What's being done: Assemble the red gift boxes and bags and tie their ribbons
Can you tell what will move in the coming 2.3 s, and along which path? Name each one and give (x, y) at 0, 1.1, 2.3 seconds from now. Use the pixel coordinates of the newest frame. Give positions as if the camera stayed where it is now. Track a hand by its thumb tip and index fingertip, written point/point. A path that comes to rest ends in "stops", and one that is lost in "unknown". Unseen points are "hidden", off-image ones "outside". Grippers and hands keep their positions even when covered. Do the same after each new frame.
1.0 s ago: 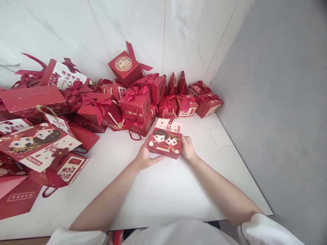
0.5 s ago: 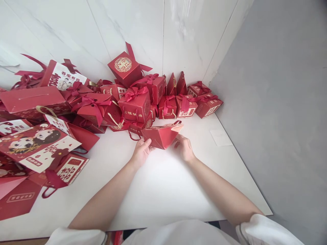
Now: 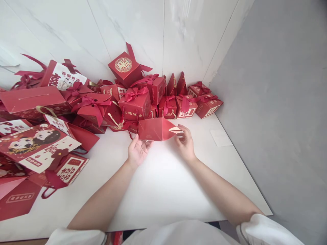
red and cream gift box with cartoon couple: (159, 129) (166, 141) (165, 137)
left hand: (141, 134)/(147, 132) (143, 136)/(151, 136) (159, 145)/(157, 136)
right hand: (175, 136)/(177, 127) (173, 137)/(176, 133) (183, 134)/(175, 135)

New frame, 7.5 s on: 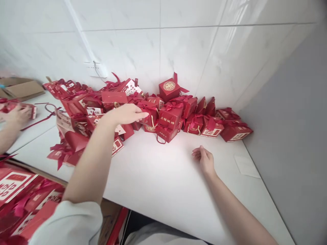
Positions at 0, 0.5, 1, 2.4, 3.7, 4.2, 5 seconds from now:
red triangular gift box with clear window: (210, 107) (210, 107) (225, 91) (192, 145) (187, 138) (186, 139) (186, 140)
left hand: (149, 118)/(145, 122) (177, 146)/(179, 147) (177, 148)/(179, 148) (179, 148)/(180, 142) (175, 141)/(177, 135) (173, 140)/(178, 139) (174, 140)/(180, 139)
right hand: (201, 145)/(193, 152) (210, 107)/(209, 106) (232, 91)/(228, 85) (209, 122)/(208, 118) (200, 138)/(204, 131) (199, 144)/(194, 148) (199, 144)/(195, 149)

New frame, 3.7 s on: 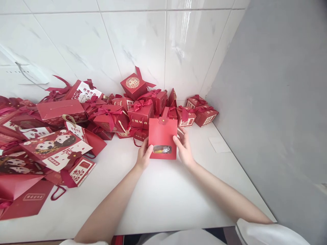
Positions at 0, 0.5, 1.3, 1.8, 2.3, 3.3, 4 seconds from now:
left hand: (152, 145)/(154, 137) (150, 143)/(156, 141) (152, 144)/(158, 140) (149, 145)/(155, 143) (150, 145)/(154, 144) (162, 153)/(156, 135) (160, 151)/(159, 135)
right hand: (175, 136)/(178, 127) (176, 141)/(174, 146) (177, 141)/(174, 146) (175, 143)/(172, 148) (175, 143)/(171, 146) (171, 150)/(178, 135) (169, 152)/(170, 138)

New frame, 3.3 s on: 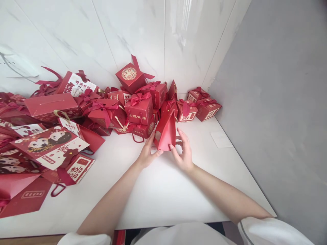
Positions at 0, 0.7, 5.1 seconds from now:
red triangular gift box with clear window: (166, 131) (163, 132) (162, 138)
right hand: (171, 147)/(178, 131) (168, 149)/(170, 134) (173, 139)/(168, 135)

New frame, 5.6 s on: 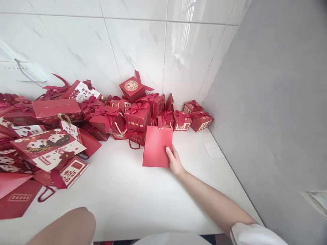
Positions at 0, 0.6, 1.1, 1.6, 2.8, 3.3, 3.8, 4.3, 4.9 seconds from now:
red triangular gift box with clear window: (158, 146) (160, 145) (161, 145) (159, 145) (161, 148) (160, 148) (162, 145) (165, 142) (163, 139)
right hand: (167, 147)/(163, 144) (170, 147)/(166, 141) (173, 146)/(167, 138) (172, 145)/(166, 139) (171, 156)/(176, 145) (170, 155)/(182, 141) (174, 144)/(169, 142) (180, 143)/(171, 141) (173, 147)/(174, 155)

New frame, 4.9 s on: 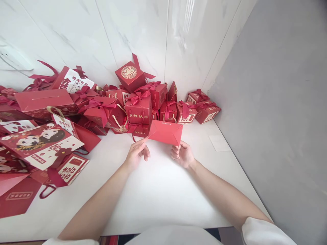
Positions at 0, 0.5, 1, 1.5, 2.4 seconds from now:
red triangular gift box with clear window: (166, 133) (168, 134) (163, 139) (156, 136) (158, 139)
left hand: (145, 143)/(150, 138) (146, 147)/(154, 140) (152, 153)/(154, 136) (143, 139)/(152, 137) (146, 142)/(150, 135)
right hand: (176, 140)/(178, 149) (178, 141)/(173, 147) (174, 147)/(174, 150) (164, 152)/(172, 132) (171, 142)/(168, 142)

